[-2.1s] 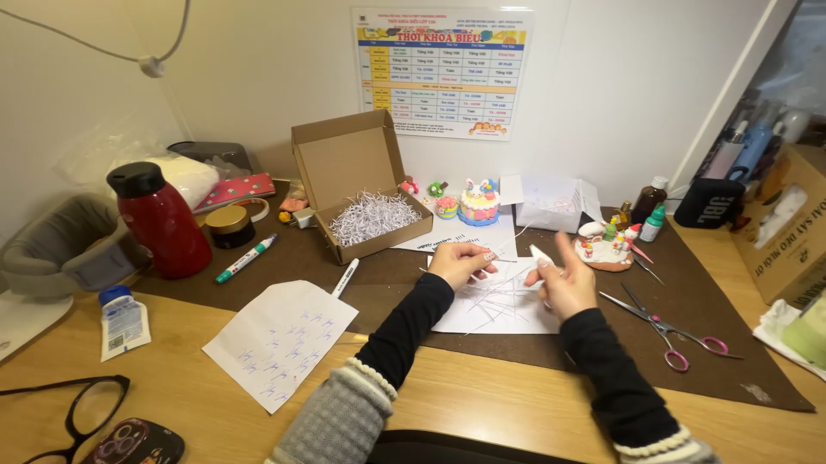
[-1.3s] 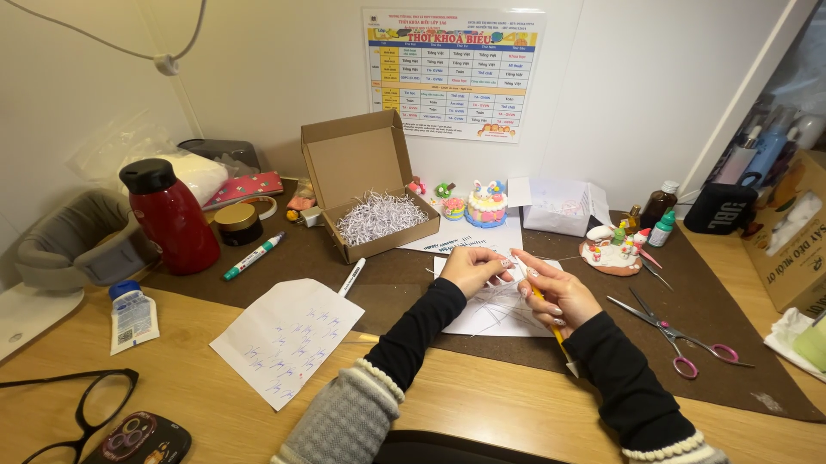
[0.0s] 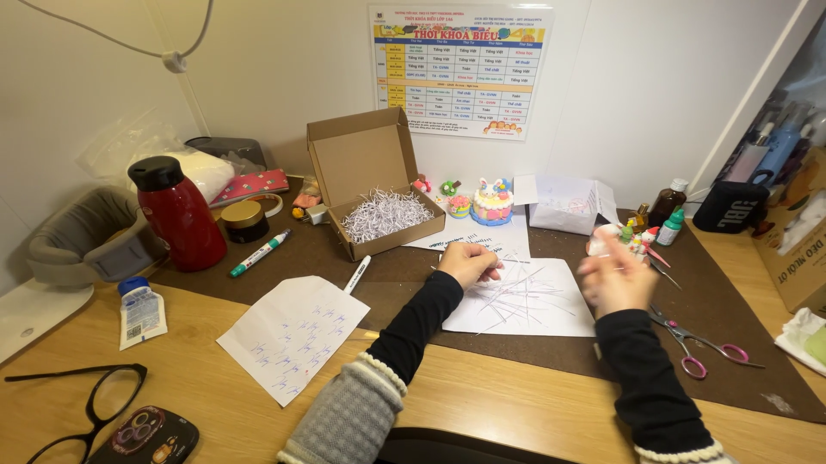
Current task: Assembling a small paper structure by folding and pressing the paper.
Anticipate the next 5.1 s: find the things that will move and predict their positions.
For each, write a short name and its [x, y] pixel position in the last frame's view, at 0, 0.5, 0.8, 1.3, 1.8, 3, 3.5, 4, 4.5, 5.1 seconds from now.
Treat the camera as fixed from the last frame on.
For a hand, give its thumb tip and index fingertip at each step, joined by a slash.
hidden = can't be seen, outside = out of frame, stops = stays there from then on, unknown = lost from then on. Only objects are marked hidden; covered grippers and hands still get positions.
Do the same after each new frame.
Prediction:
yellow sculpting tool with white tips: [603, 273] [597, 269] [595, 271] [576, 275] [571, 277] [549, 302] [551, 313] [620, 275] [550, 302] [592, 272]
thin white paper strip: [501, 268] [507, 280] [482, 247] hidden hidden hidden hidden hidden hidden hidden
thin white paper strip: hidden hidden hidden hidden [456, 268] [507, 272] [511, 268] [483, 269] [511, 281] [451, 233]
left hand: [498, 264]/[501, 267] [508, 277]/[511, 281] [481, 242]/[480, 244] [368, 198]/[379, 180] [440, 275]/[445, 275] [492, 274]/[494, 274] [502, 272]/[508, 271] [481, 262]/[480, 268] [506, 277]/[509, 281] [455, 227]/[454, 229]
right hand: [601, 254]/[601, 230] [597, 255]/[592, 227] [592, 256]/[592, 232] [575, 259]/[569, 234] [568, 260]/[560, 238] [528, 276]/[516, 257] [532, 277]/[521, 251] [629, 258]/[637, 226] [533, 275]/[522, 254] [589, 260]/[595, 236]

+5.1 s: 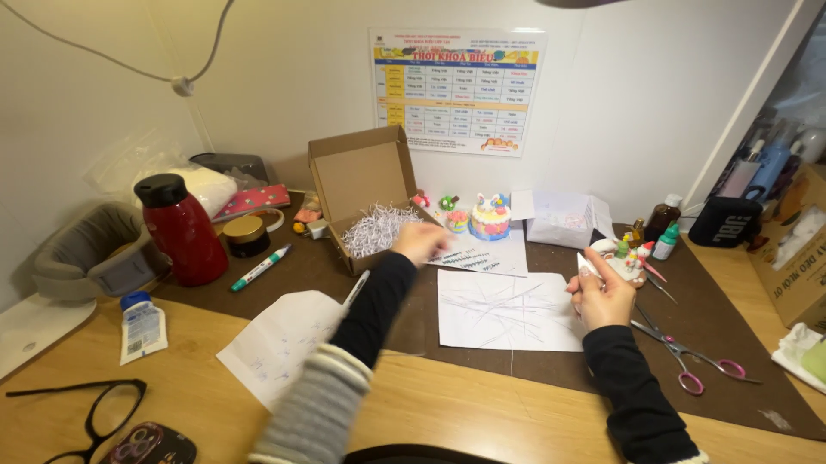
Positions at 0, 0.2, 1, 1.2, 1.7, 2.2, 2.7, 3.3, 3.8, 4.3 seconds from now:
yellow sculpting tool with white tips: [587, 284] [582, 285] [574, 286] [570, 284] [549, 321] [540, 326] [587, 310] [541, 316] [550, 312] [543, 315]
thin white paper strip: [448, 245] [371, 209] hidden hidden hidden hidden hidden hidden hidden hidden
thin white paper strip: [511, 353] [511, 353] [506, 351] [501, 319] [510, 277] [506, 279] [490, 277] [506, 275] [515, 276] [512, 279]
left hand: [452, 239]/[451, 241] [368, 206]/[368, 194] [505, 351]/[507, 341] [501, 316]/[500, 312] [501, 284]/[504, 277] [504, 283]/[508, 278] [488, 279]/[491, 275] [500, 273]/[501, 272] [506, 285]/[509, 280] [507, 283]/[512, 284]
right hand: [584, 272]/[590, 248] [581, 275]/[585, 248] [572, 270]/[569, 251] [569, 271]/[567, 255] [528, 283]/[517, 263] [520, 292]/[508, 268] [589, 267]/[592, 244] [526, 292]/[518, 264] [535, 282]/[522, 264] [530, 289]/[517, 268]

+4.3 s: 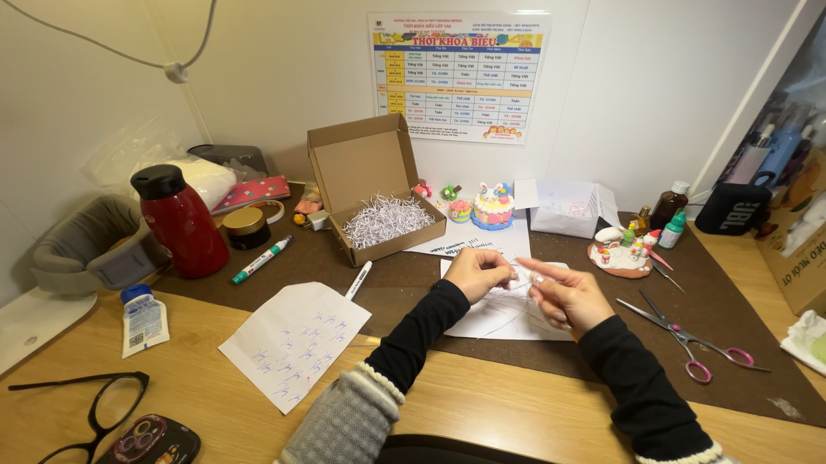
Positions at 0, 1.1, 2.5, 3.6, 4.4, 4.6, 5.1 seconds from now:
yellow sculpting tool with white tips: [550, 307] [614, 278] [562, 311] [568, 288] [564, 319] stops
thin white paper strip: [518, 271] [457, 247] hidden hidden hidden hidden hidden
thin white paper strip: hidden hidden [525, 258] [485, 274] [525, 285] [529, 296] [514, 294]
left hand: [512, 275]/[518, 276] [461, 244]/[460, 243] [530, 261]/[529, 258] [481, 271]/[478, 274] [523, 285]/[524, 283] [526, 293]/[533, 289] [512, 281]/[516, 281]
right hand: [536, 280]/[523, 260] [610, 263]/[619, 237] [545, 276]/[535, 252] [554, 278]/[546, 248] [543, 275]/[526, 258] stops

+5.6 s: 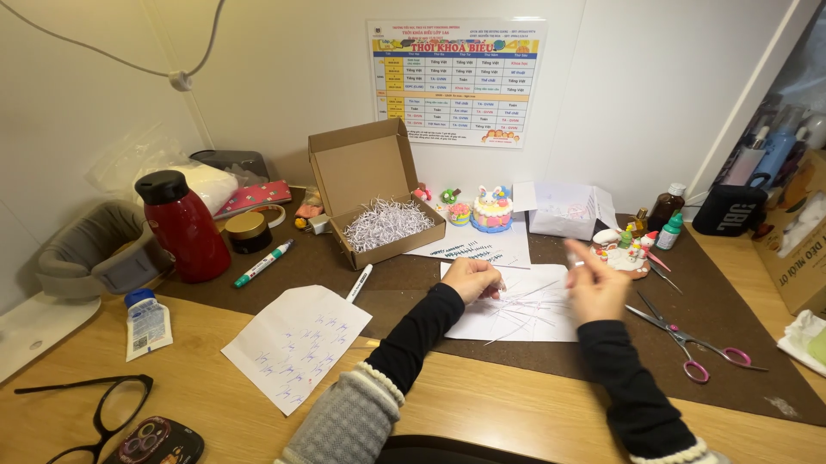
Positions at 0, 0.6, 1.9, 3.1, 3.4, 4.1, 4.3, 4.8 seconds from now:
yellow sculpting tool with white tips: [583, 286] [544, 309] [578, 278] [587, 279] [588, 277] [560, 313] [558, 318] [553, 300]
thin white paper strip: [503, 290] [508, 279] [387, 205] hidden hidden hidden hidden hidden
thin white paper strip: hidden hidden hidden [546, 294] [541, 289] [531, 262] [530, 263] [506, 285]
left hand: [501, 283]/[503, 286] [500, 278]/[508, 279] [385, 210]/[389, 204] [530, 298]/[543, 297] [527, 289]/[530, 290] [499, 282]/[502, 275] [507, 281]/[510, 277] [506, 283]/[502, 289]
right hand: [578, 269]/[568, 242] [529, 284]/[516, 266] [578, 267]/[570, 242] [582, 262]/[577, 241] [582, 262]/[577, 240] [541, 277]/[530, 259] [538, 278]/[528, 260] [540, 285]/[527, 265]

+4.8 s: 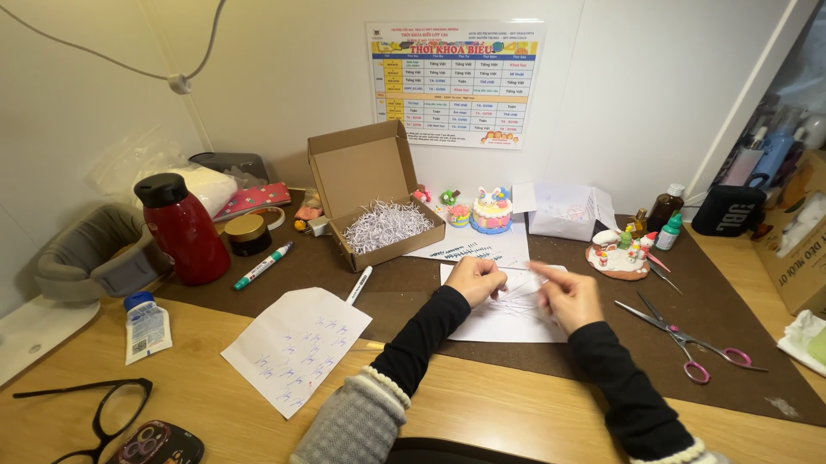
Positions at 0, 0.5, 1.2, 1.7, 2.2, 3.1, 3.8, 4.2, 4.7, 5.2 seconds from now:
yellow sculpting tool with white tips: [555, 300] [543, 307] [540, 311] [598, 277] [589, 279] [580, 280] [577, 282] [570, 289] [557, 308] [558, 315]
thin white paper strip: [507, 285] [508, 273] [505, 274] [455, 249] [387, 207] [387, 207] hidden hidden hidden hidden
thin white paper strip: hidden hidden hidden [493, 267] [493, 267] [493, 267] [496, 266] [488, 244] [520, 272] [521, 271]
left hand: [507, 283]/[504, 290] [504, 275]/[506, 278] [503, 277]/[507, 281] [457, 246]/[455, 246] [379, 208]/[385, 203] [384, 202]/[387, 203] [483, 276]/[491, 267] [485, 242]/[484, 240] [510, 283]/[514, 280] [509, 279]/[515, 276]
right hand: [542, 285]/[528, 265] [526, 288]/[517, 260] [523, 290]/[510, 270] [598, 269]/[593, 244] [590, 264]/[583, 242] [580, 268]/[570, 246] [577, 269]/[567, 249] [568, 273]/[555, 258] [541, 275]/[532, 258] [540, 276]/[529, 254]

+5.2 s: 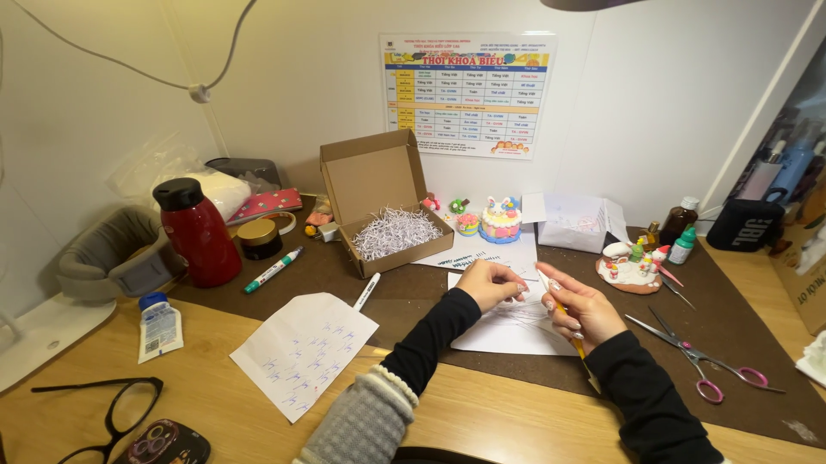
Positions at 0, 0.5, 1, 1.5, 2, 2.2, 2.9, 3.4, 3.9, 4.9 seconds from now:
yellow sculpting tool with white tips: [569, 327] [594, 295] [578, 306] [560, 313] [581, 301] [583, 296] [591, 291] [577, 323] [576, 324] [584, 323]
thin white paper strip: [532, 282] [520, 289] [521, 294] [523, 294] [389, 209] hidden hidden hidden hidden hidden
thin white paper strip: hidden hidden hidden hidden hidden hidden [552, 270] [537, 263] [541, 256] [547, 253]
left hand: [519, 290]/[525, 286] [516, 290]/[519, 292] [517, 292]/[520, 295] [520, 294]/[522, 297] [378, 215]/[390, 203] [385, 200]/[388, 196] [519, 293]/[516, 287] [515, 278]/[516, 275] [519, 271]/[520, 269] [473, 230]/[475, 230]
right hand: [551, 287]/[540, 264] [588, 275]/[583, 249] [577, 291]/[555, 266] [547, 300]/[532, 279] [582, 286]/[570, 262] [583, 283]/[572, 260] [592, 279]/[582, 258] [556, 291]/[550, 273] [556, 288]/[550, 266] [570, 280]/[559, 260]

